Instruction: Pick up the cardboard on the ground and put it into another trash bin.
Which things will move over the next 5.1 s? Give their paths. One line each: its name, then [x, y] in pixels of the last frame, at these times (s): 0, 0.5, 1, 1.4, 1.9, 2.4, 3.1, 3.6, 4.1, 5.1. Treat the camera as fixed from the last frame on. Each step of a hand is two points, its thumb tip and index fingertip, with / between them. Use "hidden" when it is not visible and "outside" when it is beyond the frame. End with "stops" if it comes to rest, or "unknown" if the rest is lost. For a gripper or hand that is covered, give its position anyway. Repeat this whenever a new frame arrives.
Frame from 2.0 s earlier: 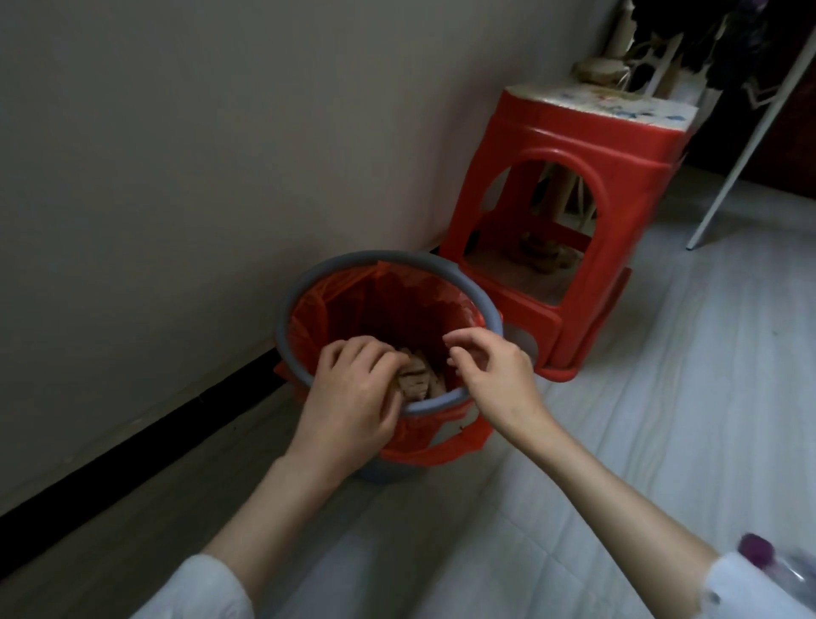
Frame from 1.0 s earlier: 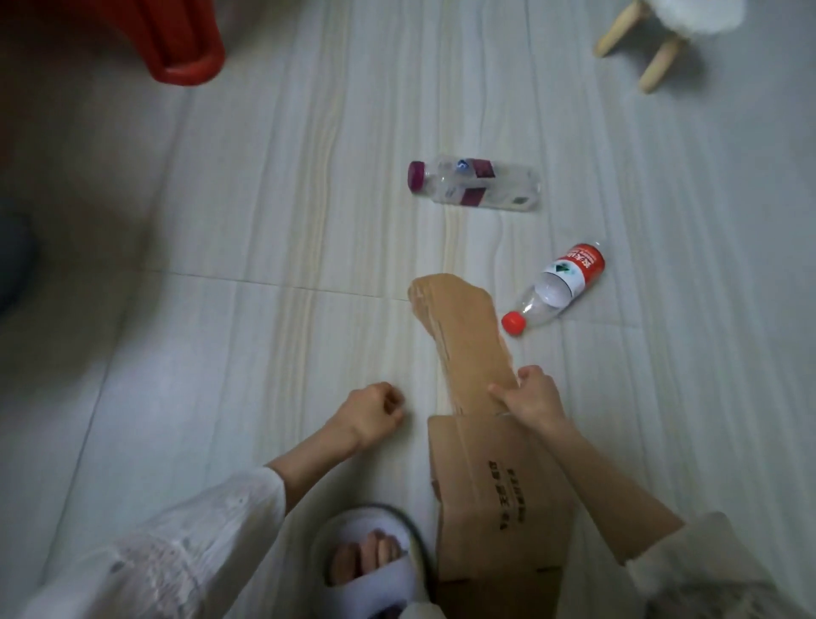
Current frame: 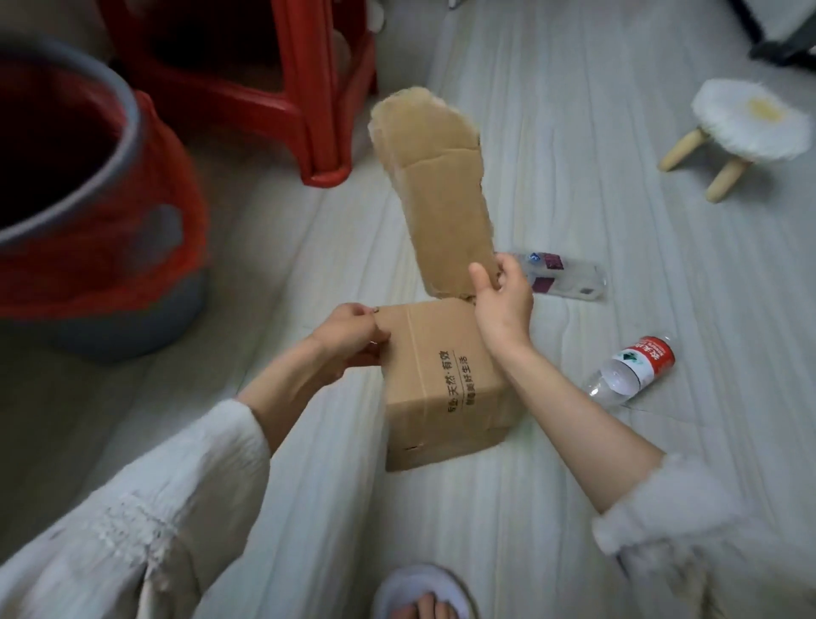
torn cardboard strip: [436, 191] outside hidden outside outside outside outside outside outside outside
folded printed cardboard: [444, 380] [80, 12] outside outside outside outside outside outside outside hidden
gray trash bin with red liner: [83, 204] [83, 204] [83, 204] [83, 204] [83, 204] [83, 204] [83, 204] [83, 204] [83, 204] [63, 203]
left hand: [381, 334]/[382, 323] [41, 83]/[16, 54] outside outside outside outside outside outside/[35, 188] outside outside
right hand: [474, 262]/[476, 257] outside outside outside [53, 41]/[62, 32] [88, 47]/[93, 17] [171, 70]/[187, 31] [134, 37]/outside outside outside

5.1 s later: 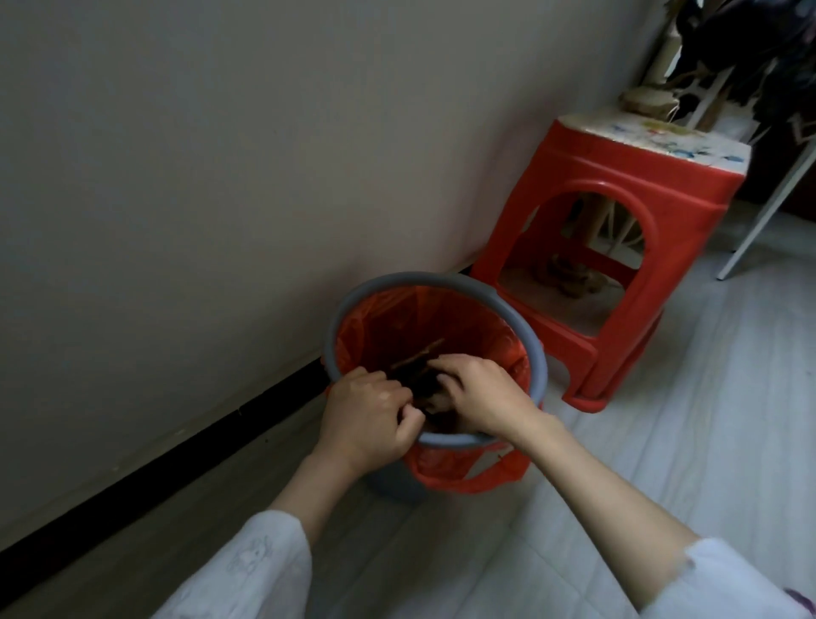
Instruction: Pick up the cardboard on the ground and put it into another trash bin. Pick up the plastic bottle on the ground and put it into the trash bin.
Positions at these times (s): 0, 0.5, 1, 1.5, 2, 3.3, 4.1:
clear plastic bottle with purple cap: outside outside outside outside outside [681, 531] [233, 322]
plastic bottle with red cap and label: hidden hidden hidden outside outside outside [482, 319]
gray trash bin with red liner: [433, 380] [404, 376] [322, 397] [346, 402] stops
left hand: [407, 402]/[393, 425] [424, 459]/[394, 464] [413, 451]/[401, 428] [733, 597]/[737, 571] outside [737, 526]/[729, 499] [195, 259]/[147, 222]
right hand: [439, 370]/[424, 356] [457, 444]/[444, 413] [434, 450]/[434, 376] outside/[780, 617] outside outside [567, 259]/[556, 282]

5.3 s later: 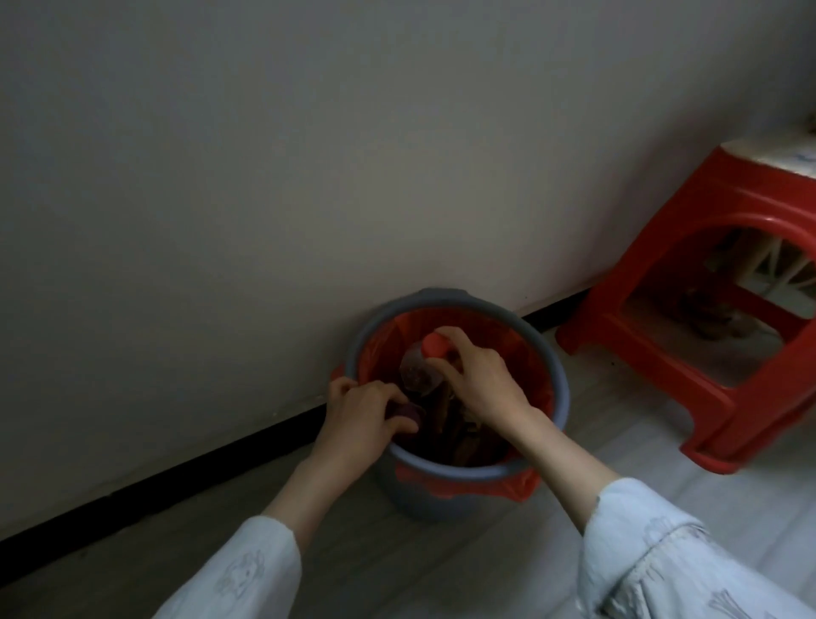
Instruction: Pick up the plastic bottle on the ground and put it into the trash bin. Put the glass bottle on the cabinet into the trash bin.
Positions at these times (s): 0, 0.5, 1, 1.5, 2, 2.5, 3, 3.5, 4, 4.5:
clear plastic bottle with purple cap: [405, 413] [405, 404] [413, 437] stops
plastic bottle with red cap and label: [423, 362] [428, 384] [419, 399] stops
left hand: [415, 411]/[410, 394] [402, 396]/[400, 378] [405, 452]/[389, 452] [410, 486]/[396, 469] unknown
right hand: [430, 357]/[436, 328] [442, 380]/[443, 347] [446, 475]/[430, 457] [448, 505]/[434, 456] unknown

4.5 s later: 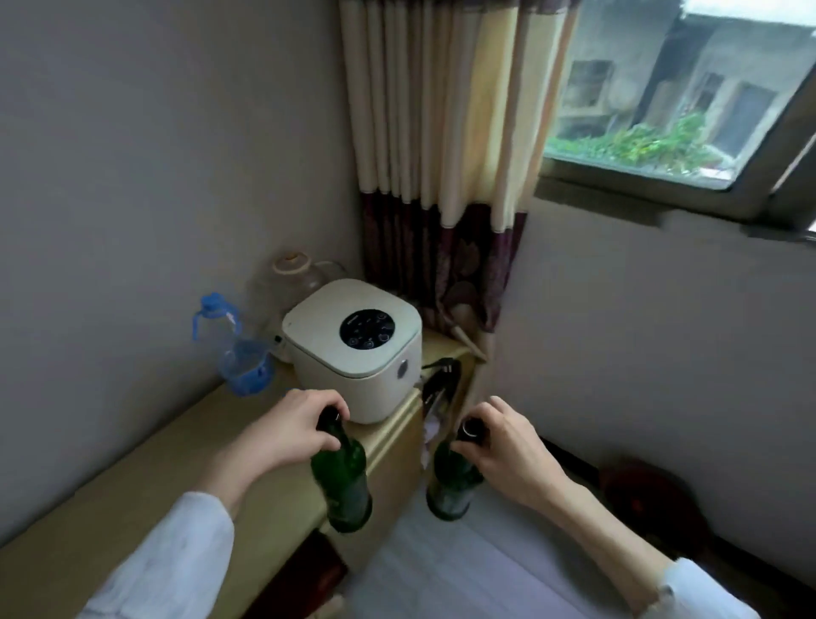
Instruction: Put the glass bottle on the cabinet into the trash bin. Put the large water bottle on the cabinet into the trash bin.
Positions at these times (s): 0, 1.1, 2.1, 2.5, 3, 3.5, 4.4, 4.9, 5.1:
green glass bottle: [340, 472] [696, 479] [691, 474] [690, 492] [678, 511] [714, 484] stops
dark glass bottle: [456, 470] [758, 512] [695, 525] [688, 535] [687, 537] [721, 510] hidden hidden hidden
left hand: [342, 442]/[352, 419] [682, 469]/[666, 467] [671, 467]/[661, 470] [665, 495]/[659, 498] [663, 543]/[656, 544] [647, 535]/[637, 529] [322, 527]/[325, 511] [194, 450]/[195, 436] [174, 414]/[174, 397]
right hand: [451, 438]/[462, 419] [785, 504]/[799, 524] [705, 546]/[708, 538] [699, 579]/[695, 557] [694, 581]/[686, 558] [725, 552]/[712, 540] [432, 482]/[420, 470] [255, 330]/[251, 317] [212, 297]/[212, 274]

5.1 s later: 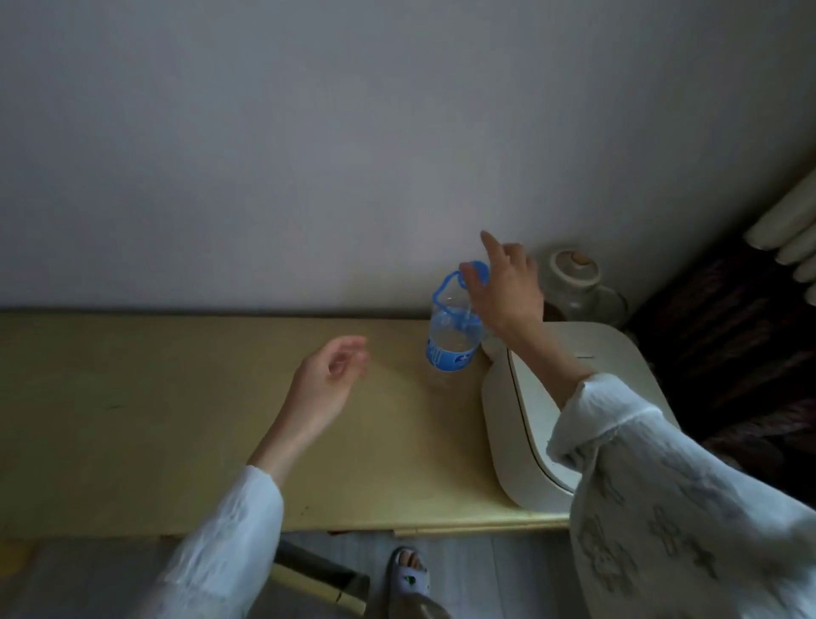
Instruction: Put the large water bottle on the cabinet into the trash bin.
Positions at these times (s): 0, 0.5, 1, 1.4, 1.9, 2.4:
large water bottle with blue handle: [456, 322] [433, 379] outside outside outside outside
left hand: [358, 354]/[369, 343] [357, 365]/[368, 355] [548, 607]/[567, 615] outside outside outside
right hand: [468, 262]/[485, 235] [435, 364]/[447, 339] outside outside outside outside

